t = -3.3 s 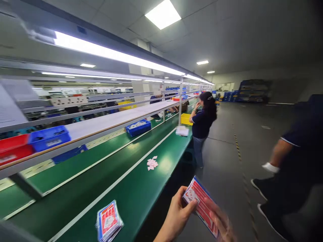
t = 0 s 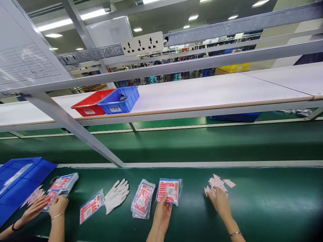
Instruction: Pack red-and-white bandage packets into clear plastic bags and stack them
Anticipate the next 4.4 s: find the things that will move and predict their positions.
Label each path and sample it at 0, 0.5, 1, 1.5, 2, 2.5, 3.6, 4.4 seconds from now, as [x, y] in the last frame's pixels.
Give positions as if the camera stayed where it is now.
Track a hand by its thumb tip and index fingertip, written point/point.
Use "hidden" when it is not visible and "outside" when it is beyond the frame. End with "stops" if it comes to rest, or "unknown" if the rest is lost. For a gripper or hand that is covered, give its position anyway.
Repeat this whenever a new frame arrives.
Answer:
clear bag with red-and-blue printed sheets: [169, 191] [159, 195] outside outside hidden hidden outside outside
left hand: [167, 192]/[165, 189] [167, 194]/[169, 192] [163, 215]/[166, 196] [123, 241]/outside outside outside outside [92, 231]/[102, 228]
right hand: [207, 189]/[210, 189] [178, 197]/[178, 197] [175, 227]/[173, 232] [144, 233]/[144, 216] outside outside outside [105, 238]/[113, 234]

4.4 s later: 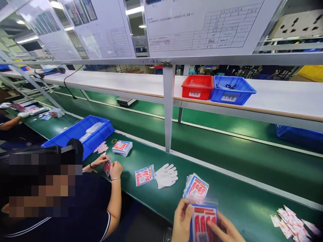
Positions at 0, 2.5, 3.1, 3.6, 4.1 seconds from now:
clear bag with red-and-blue printed sheets: [203, 220] [219, 182] stops
clear bag with red-and-blue printed sheets: [197, 188] [194, 195] [185, 209] [182, 206] [174, 214]
left hand: [188, 202]/[190, 204] [202, 204]/[196, 199] [192, 211]/[189, 215] [176, 206]/[179, 217] [147, 215]/[157, 214]

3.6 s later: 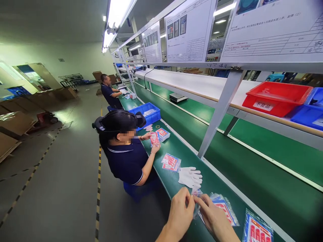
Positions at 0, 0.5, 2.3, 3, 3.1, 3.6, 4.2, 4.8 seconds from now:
clear bag with red-and-blue printed sheets: [197, 203] [186, 202] [169, 181] [173, 184] [174, 185] [182, 184] [206, 193] [242, 222]
left hand: [192, 197]/[192, 206] [169, 185]/[175, 191] [167, 182]/[168, 183] [171, 183]/[171, 185] [171, 182]/[171, 184] [178, 182]/[179, 184] [203, 189]/[205, 189] [235, 213]/[232, 214]

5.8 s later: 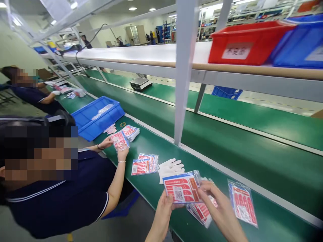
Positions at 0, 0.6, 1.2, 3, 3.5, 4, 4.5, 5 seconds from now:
clear bag with red-and-blue printed sheets: [182, 188] [180, 202] [188, 200] [245, 203] stops
clear bag with red-and-blue printed sheets: [202, 210] [202, 210] [202, 210] [205, 193] [193, 198] [177, 204] [185, 225] [179, 204]
left hand: [171, 192]/[175, 185] [172, 199]/[173, 202] [177, 200]/[180, 199] [202, 192]/[201, 187] unknown
right hand: [201, 193]/[199, 195] [183, 197]/[182, 193] [180, 196]/[182, 204] unknown

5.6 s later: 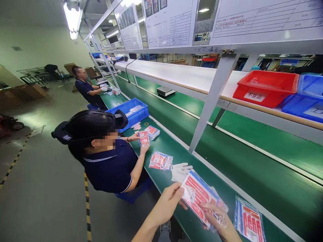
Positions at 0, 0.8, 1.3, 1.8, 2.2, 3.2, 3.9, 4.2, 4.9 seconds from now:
clear bag with red-and-blue printed sheets: [202, 198] [200, 195] [199, 203] [235, 235] outside [234, 220] [231, 218] [229, 217] [238, 228]
left hand: [184, 186]/[190, 191] [194, 190]/[193, 190] [197, 203]/[199, 193] [233, 230]/[236, 224] [255, 236]/[242, 224] [228, 216]/[226, 199] [227, 215]/[232, 217] [227, 214]/[232, 216] [233, 220]/[235, 222]
right hand: [206, 209]/[199, 205] [201, 204]/[201, 202] [205, 207]/[205, 202] outside/[242, 233] outside [249, 228]/[247, 232] [232, 214]/[232, 220] [235, 216]/[234, 219] [260, 234]/[258, 235]

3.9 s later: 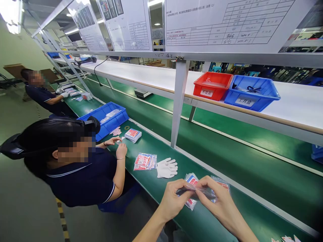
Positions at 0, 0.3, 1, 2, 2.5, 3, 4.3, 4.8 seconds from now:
clear bag with red-and-blue printed sheets: [197, 192] [195, 192] [201, 198] [202, 203] [202, 202] [202, 200] [231, 194] [228, 191]
clear bag with red-and-blue printed sheets: [191, 183] [191, 183] [191, 183] [191, 183] [191, 183] [191, 183] [194, 189] [190, 184]
left hand: [195, 191]/[198, 192] [194, 190]/[197, 190] [197, 192]/[199, 194] [200, 199]/[205, 201] [199, 199]/[204, 201] [200, 196]/[205, 200] [193, 191]/[190, 184] [186, 180]/[184, 182]
right hand: [198, 189]/[198, 194] [199, 189]/[199, 192] [215, 197]/[214, 198] [205, 197]/[207, 205] [205, 197]/[209, 205] [204, 195]/[206, 200] [236, 195]/[235, 195] [203, 186]/[202, 183]

